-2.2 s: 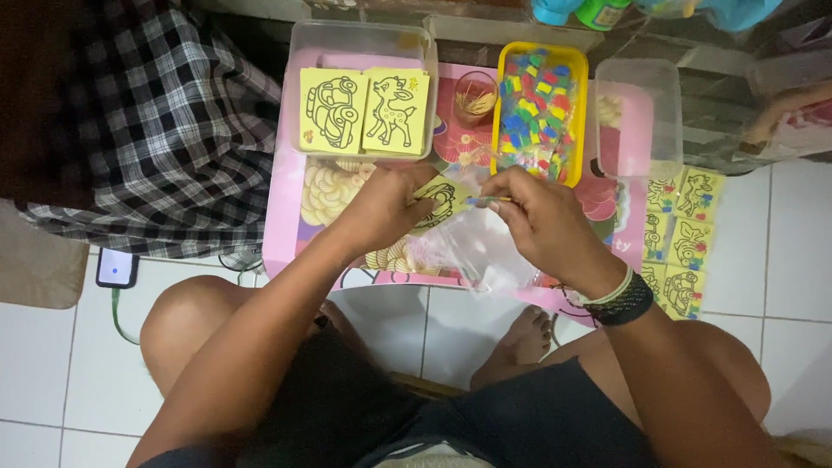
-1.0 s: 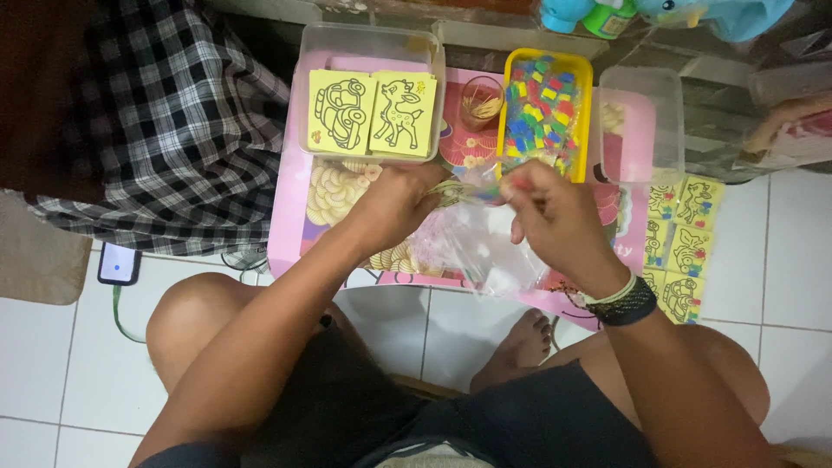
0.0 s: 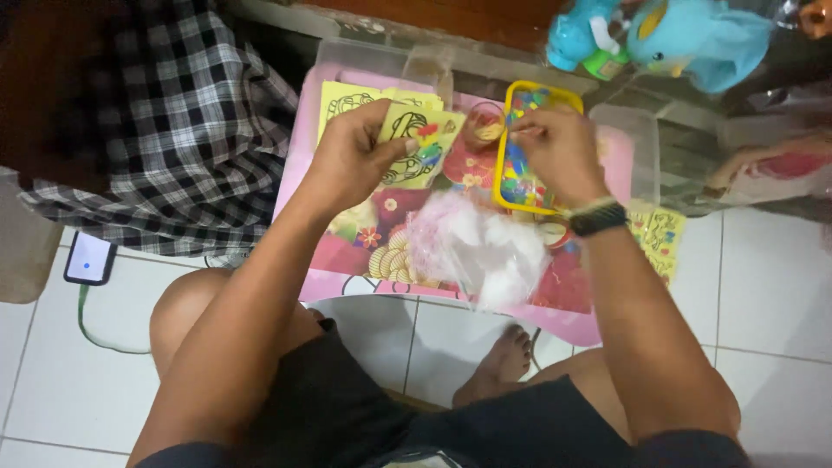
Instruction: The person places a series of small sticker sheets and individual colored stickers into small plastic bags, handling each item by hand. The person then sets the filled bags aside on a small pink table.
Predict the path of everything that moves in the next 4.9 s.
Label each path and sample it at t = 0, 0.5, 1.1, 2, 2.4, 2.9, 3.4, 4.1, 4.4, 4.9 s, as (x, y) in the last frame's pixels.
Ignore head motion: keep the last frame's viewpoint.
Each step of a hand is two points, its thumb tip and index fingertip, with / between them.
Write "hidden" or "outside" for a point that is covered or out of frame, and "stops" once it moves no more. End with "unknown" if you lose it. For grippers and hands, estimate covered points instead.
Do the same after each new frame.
yellow car card in clear plastic bag: (416, 143) (395, 127) (448, 175) (466, 198) (466, 207) (473, 211) (483, 221) (478, 210) (479, 211) (471, 203)
strip of small colored packets: (428, 146) (404, 132) (448, 180) hidden hidden (484, 220) (488, 238) (471, 243) (470, 246) (464, 233)
left hand: (413, 149)/(411, 137) (390, 136)/(389, 118) (431, 181)/(426, 173) (450, 211)/(461, 187) (454, 215)/(466, 195) (466, 213)/(471, 201) (473, 214)/(483, 194) (463, 171)/(468, 140) (467, 182)/(474, 150) (453, 181)/(467, 152)
right hand: (517, 135)/(513, 127) (502, 120)/(497, 118) (546, 212)/(551, 210) (526, 189)/(523, 189) (500, 201)/(491, 198) (512, 199)/(517, 191) (517, 220)/(519, 217) (522, 175)/(520, 176) (524, 171)/(519, 178) (504, 190)/(513, 163)

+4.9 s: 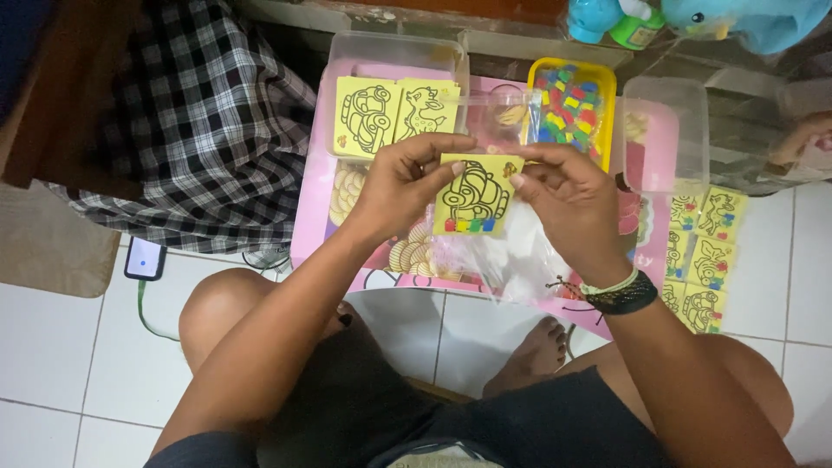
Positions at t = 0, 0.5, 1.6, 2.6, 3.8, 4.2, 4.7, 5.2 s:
yellow car card in clear plastic bag: (477, 194) (473, 191) (492, 186) (719, 266) hidden hidden hidden hidden
strip of small colored packets: (471, 225) (463, 212) (495, 221) (709, 284) hidden hidden hidden hidden
empty clear plastic bag: hidden hidden hidden hidden hidden hidden (504, 232) (515, 175)
left hand: (458, 172)/(472, 141) (459, 178)/(473, 151) (460, 167)/(462, 154) (375, 149)/(375, 158) (452, 150)/(458, 140) (438, 164)/(447, 154) (435, 202)/(443, 190) (453, 223)/(446, 206)
right hand: (512, 179)/(521, 151) (514, 180)/(520, 157) (531, 174)/(540, 165) (743, 272)/(752, 269) (775, 203)/(778, 182) (521, 251)/(549, 229) (528, 232)/(530, 224) (553, 213)/(548, 208)

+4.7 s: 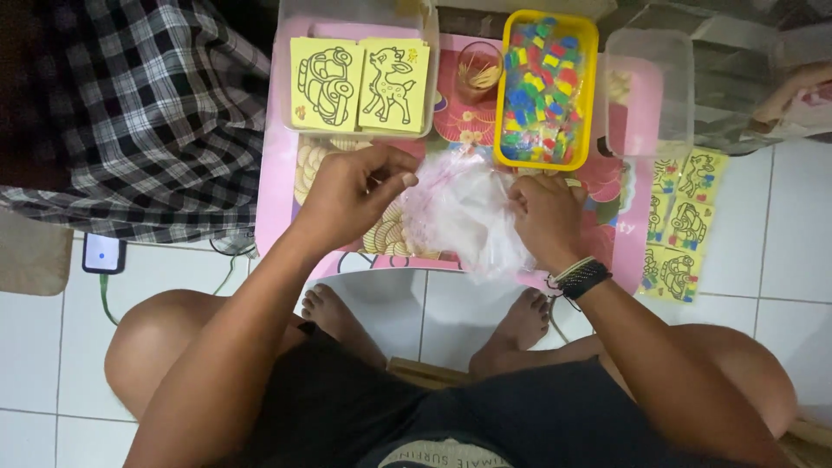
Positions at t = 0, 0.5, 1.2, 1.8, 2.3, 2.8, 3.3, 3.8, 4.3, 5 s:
empty clear plastic bag: (484, 208) (492, 147) (478, 196) (529, 127) (470, 175) (466, 202) (455, 195) (209, 21) (213, 32) (441, 161)
yellow car picture card: (325, 85) (325, 85) (325, 85) (325, 85) (325, 85) (325, 85) (325, 85) (320, 86) (345, 74) (525, 93)
left hand: (404, 182)/(412, 168) (425, 204)/(418, 186) (451, 205)/(454, 202) (428, 210)/(397, 212) (452, 190)/(455, 177) (455, 215)/(459, 200) (435, 210)/(450, 199) (197, 92)/(198, 70) (220, 91)/(213, 74) (420, 197)/(432, 177)
right hand: (509, 206)/(511, 198) (533, 186)/(527, 181) (509, 192)/(506, 184) (569, 164)/(559, 163) (496, 193)/(511, 155) (479, 226)/(478, 206) (473, 198)/(477, 188) (359, 90)/(378, 52) (412, 57)/(410, 29) (584, 120)/(600, 117)

